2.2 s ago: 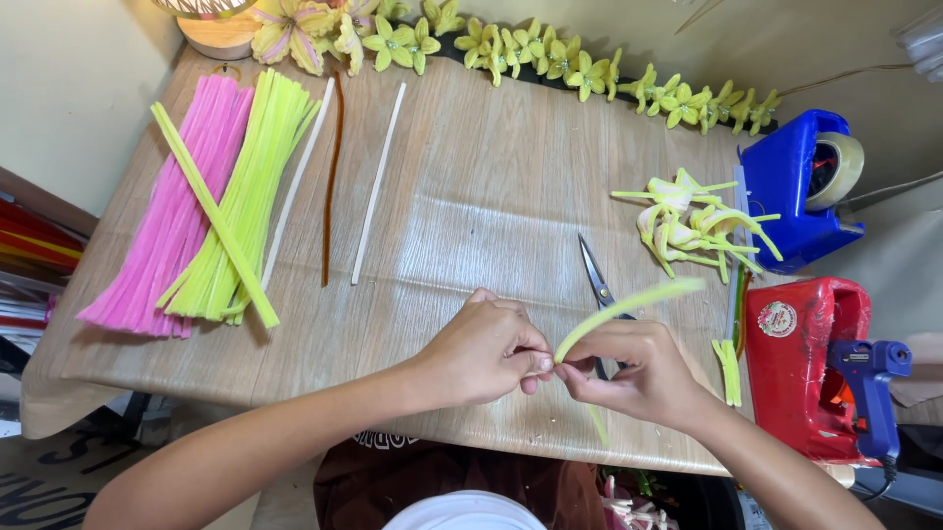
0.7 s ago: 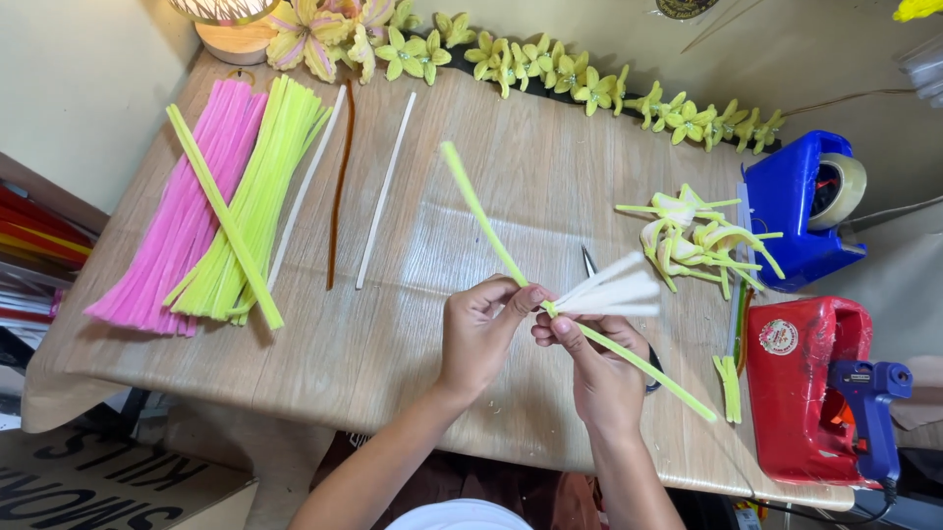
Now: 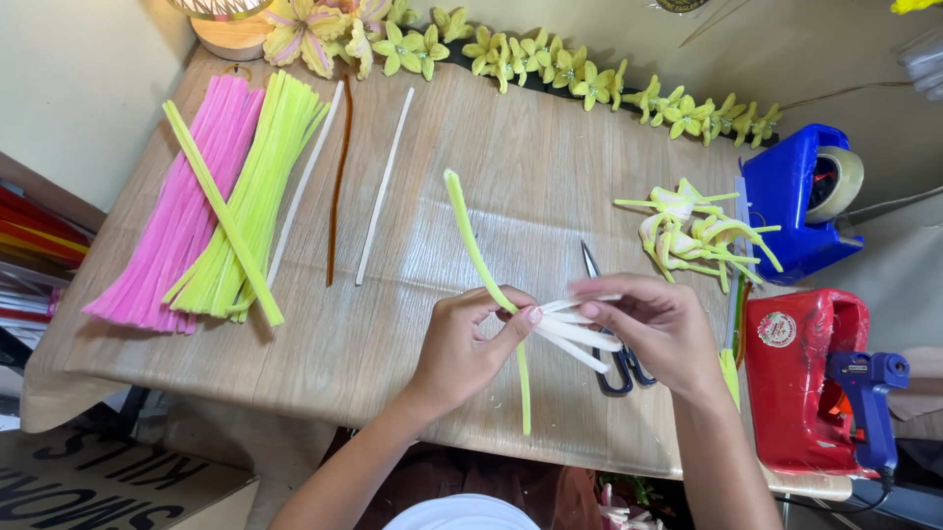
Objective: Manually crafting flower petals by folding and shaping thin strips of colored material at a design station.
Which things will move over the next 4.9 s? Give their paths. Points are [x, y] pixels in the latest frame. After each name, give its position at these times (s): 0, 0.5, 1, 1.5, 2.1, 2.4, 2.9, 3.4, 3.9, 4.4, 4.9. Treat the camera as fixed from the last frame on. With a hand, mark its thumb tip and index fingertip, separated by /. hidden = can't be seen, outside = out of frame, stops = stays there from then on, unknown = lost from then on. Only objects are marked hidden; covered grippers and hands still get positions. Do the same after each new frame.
lime green and white pipe-cleaner petal: [539, 317] [530, 326] [513, 304] [519, 310] [498, 293] [535, 302] [527, 337] [565, 357] [548, 357] [556, 333] [565, 345]
left hand: [533, 313]/[544, 318] [527, 330]/[536, 331] [512, 304]/[514, 307] [511, 305]/[509, 323] [498, 289]/[501, 303] [534, 293]/[536, 317] [529, 349]/[529, 345] [554, 361]/[554, 370] [542, 353]/[536, 359] [532, 324]/[552, 304] [558, 345]/[575, 327]
right hand: [579, 314]/[574, 288] [571, 323]/[562, 323] [539, 344]/[527, 330] [554, 338]/[544, 332] [577, 330]/[569, 335] [532, 321]/[519, 371] [530, 370]/[540, 305] [541, 395]/[529, 446] [584, 422]/[568, 447] [556, 348]/[558, 379] [569, 356]/[585, 396]

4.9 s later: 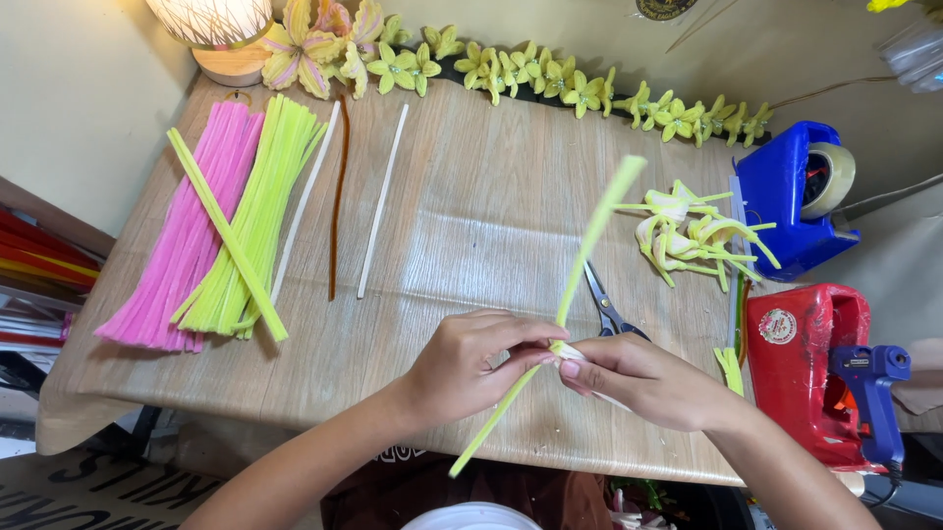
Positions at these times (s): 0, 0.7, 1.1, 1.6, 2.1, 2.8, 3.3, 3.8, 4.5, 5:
lime green and white pipe-cleaner petal: [561, 350] [576, 381] [586, 389] [563, 356] [511, 286] [510, 289] [510, 278] stops
left hand: [553, 351]/[569, 333] [556, 382]/[560, 367] [577, 399]/[570, 371] [545, 361]/[555, 351] [497, 306]/[506, 296] [500, 299]/[504, 291] [500, 306]/[502, 292] [506, 307]/[513, 289] [492, 309]/[498, 292] [495, 308]/[499, 294]
right hand: [567, 361]/[584, 400] [590, 395]/[619, 417] [594, 405]/[607, 425] [565, 365]/[589, 398] [505, 285]/[502, 272] [508, 304]/[501, 266] [525, 291]/[511, 270] [535, 289]/[523, 278] [538, 276]/[527, 274] [538, 277]/[533, 275]

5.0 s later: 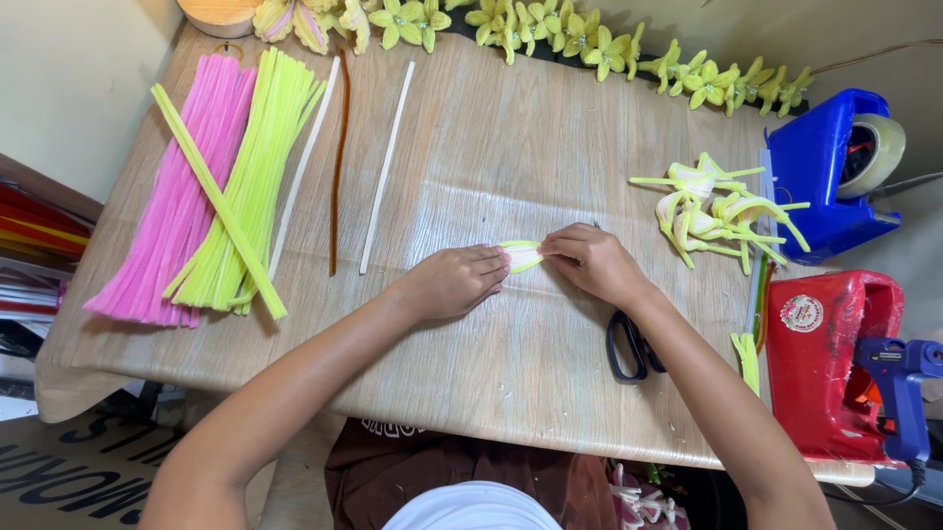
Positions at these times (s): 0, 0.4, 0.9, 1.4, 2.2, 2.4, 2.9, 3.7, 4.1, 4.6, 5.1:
lime green and white pipe-cleaner petal: [522, 256] [517, 257] [522, 268] [522, 263] [518, 268] [517, 267] [520, 266] [508, 285] [523, 275] [524, 249] [544, 296]
left hand: [503, 287]/[507, 273] [495, 291]/[501, 278] [534, 268]/[537, 261] [526, 265]/[528, 267] [505, 288]/[511, 273] [505, 288]/[511, 275] [502, 291]/[513, 277] [528, 277]/[528, 274] [517, 280]/[519, 286] [515, 245]/[521, 246] [529, 296]/[531, 301]
right hand: [549, 255]/[544, 254] [552, 253]/[546, 245] [547, 266]/[548, 258] [542, 265]/[540, 250] [533, 277]/[525, 258] [537, 274]/[530, 267] [540, 271]/[534, 267] [531, 282]/[540, 276] [552, 286]/[557, 285] [526, 268]/[521, 273] [545, 305]/[540, 314]

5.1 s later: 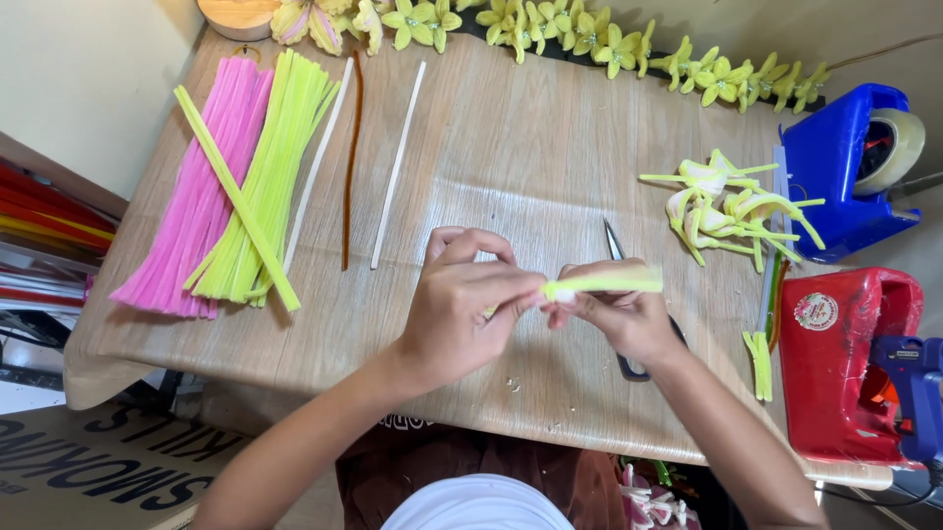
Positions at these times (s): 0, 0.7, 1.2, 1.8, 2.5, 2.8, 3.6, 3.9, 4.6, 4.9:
lime green and white pipe-cleaner petal: [554, 291] [534, 305] [536, 290] [547, 292] [592, 273] [575, 274] [567, 325] [563, 310] [557, 295] [558, 292]
left hand: [539, 291]/[541, 296] [536, 290]/[526, 293] [529, 277]/[510, 284] [552, 278]/[557, 278] [579, 305]/[581, 336] [567, 303]/[569, 338] [559, 361]/[560, 394] [553, 342]/[556, 379] [546, 290]/[549, 270] [533, 286]/[545, 278]
right hand: [555, 301]/[550, 310] [539, 299]/[543, 309] [582, 280]/[565, 256] [550, 296]/[548, 297] [571, 273]/[557, 260] [571, 265]/[567, 265] [603, 299]/[587, 298] [596, 290]/[583, 282] [530, 304]/[529, 302] [567, 293]/[560, 323]

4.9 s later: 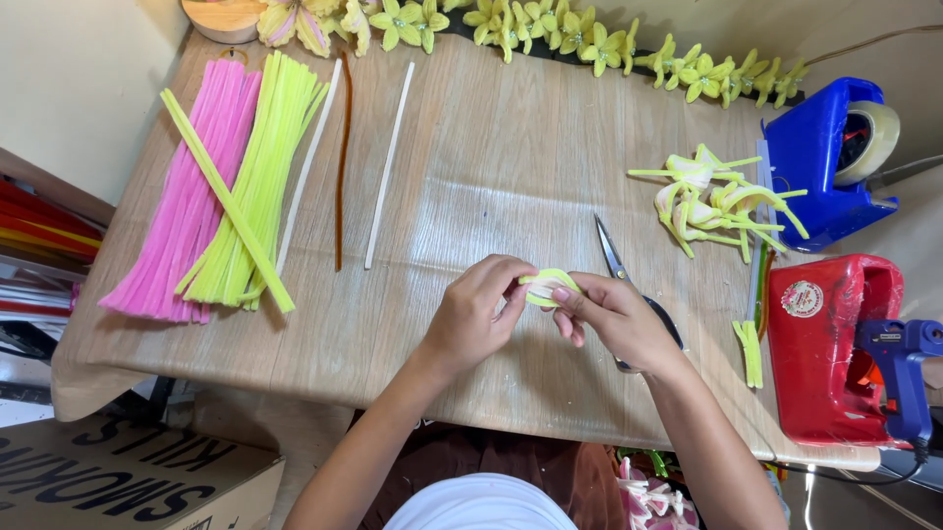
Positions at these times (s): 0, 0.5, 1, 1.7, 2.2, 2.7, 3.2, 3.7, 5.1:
lime green and white pipe-cleaner petal: [550, 287] [550, 313] [536, 284] [518, 273] [539, 280] [539, 282] [537, 301] [545, 303] [512, 255]
left hand: [525, 282]/[537, 273] [548, 318]/[550, 291] [530, 311]/[524, 239] [522, 258]/[534, 246] [521, 267]/[538, 252] [520, 270]/[527, 273] [512, 294]/[503, 302] [538, 321]/[538, 283] [512, 223]/[531, 211]
right hand: [558, 288]/[553, 318] [553, 301]/[568, 336] [566, 281]/[573, 318] [539, 289]/[540, 319] [569, 292]/[582, 322] [568, 297]/[586, 322] [565, 300]/[594, 326] [570, 295]/[605, 317] [532, 276]/[523, 313]

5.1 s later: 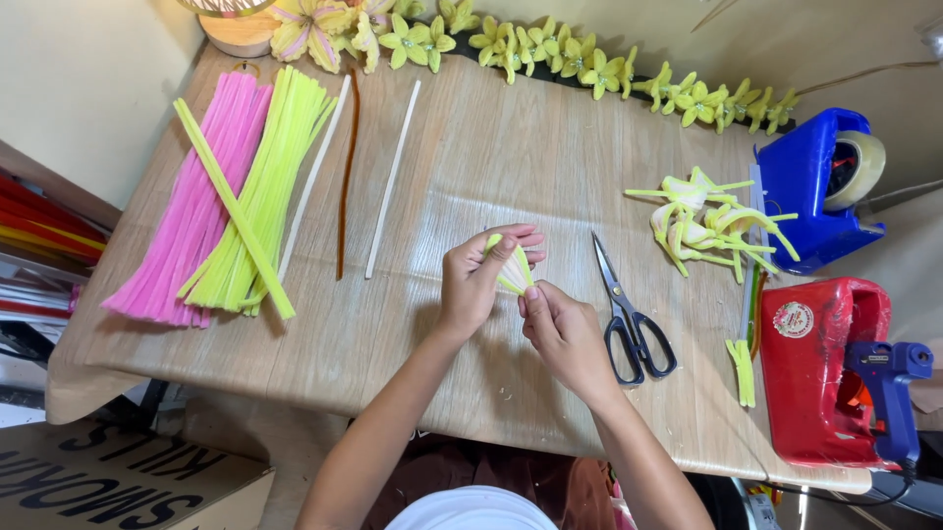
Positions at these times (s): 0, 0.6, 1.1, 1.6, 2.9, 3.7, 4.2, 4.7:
lime green and white pipe-cleaner petal: [511, 266] [526, 266] [550, 278] [572, 298] [539, 266] [727, 219] stops
white pipe cleaner: [392, 178] [392, 178] [392, 178] [392, 178] [392, 178] [392, 178] [392, 178] [412, 160]
left hand: [512, 235]/[531, 224] [507, 254]/[524, 229] [535, 294]/[548, 240] [534, 288]/[553, 283] [559, 266]/[577, 249] [467, 268]/[461, 231] [377, 211]/[358, 193] [376, 213]/[377, 199]
right hand: [531, 288]/[522, 323] [549, 288]/[532, 317] [574, 292]/[569, 327] [605, 315]/[607, 360] [570, 281]/[557, 315] [702, 219]/[711, 207] [600, 281]/[615, 243] [564, 301]/[565, 277]

